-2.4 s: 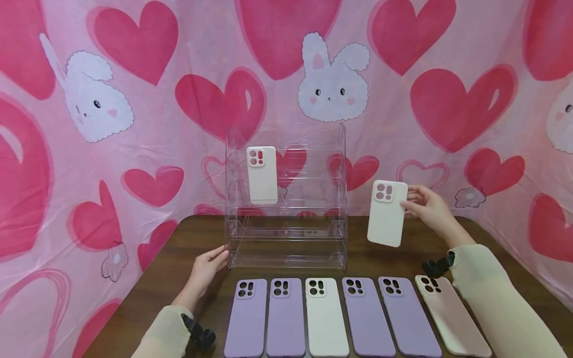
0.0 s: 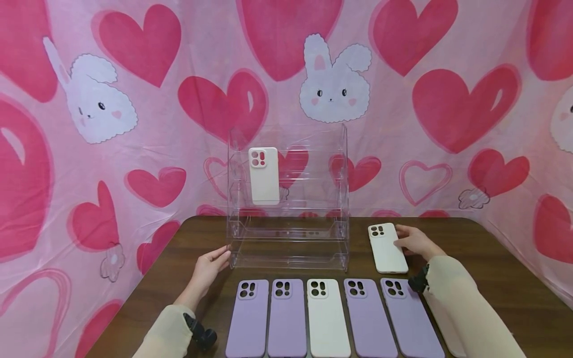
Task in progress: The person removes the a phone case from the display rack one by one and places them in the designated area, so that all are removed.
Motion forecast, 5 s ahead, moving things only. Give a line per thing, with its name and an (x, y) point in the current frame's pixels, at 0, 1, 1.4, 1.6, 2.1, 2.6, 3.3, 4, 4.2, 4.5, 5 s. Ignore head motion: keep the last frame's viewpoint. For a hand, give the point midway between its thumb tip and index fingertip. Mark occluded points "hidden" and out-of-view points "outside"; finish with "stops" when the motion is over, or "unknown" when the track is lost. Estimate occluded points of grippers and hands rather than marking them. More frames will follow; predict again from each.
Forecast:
right hand: (398, 237) (400, 233) (397, 201) (391, 184) (356, 159) (320, 157) (289, 166) (276, 177) (274, 177) (272, 178) (269, 182)

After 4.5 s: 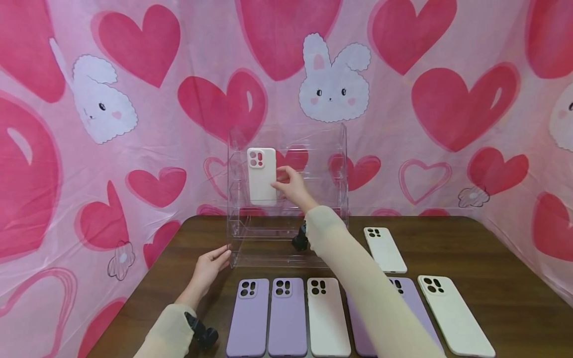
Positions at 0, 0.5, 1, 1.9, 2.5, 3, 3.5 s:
cream white phone case: (261, 177) (258, 179) (263, 172) (308, 173) (356, 181) (386, 192) (414, 204)
right hand: (272, 177) (269, 181) (275, 175) (321, 177) (370, 184) (401, 196) (432, 209)

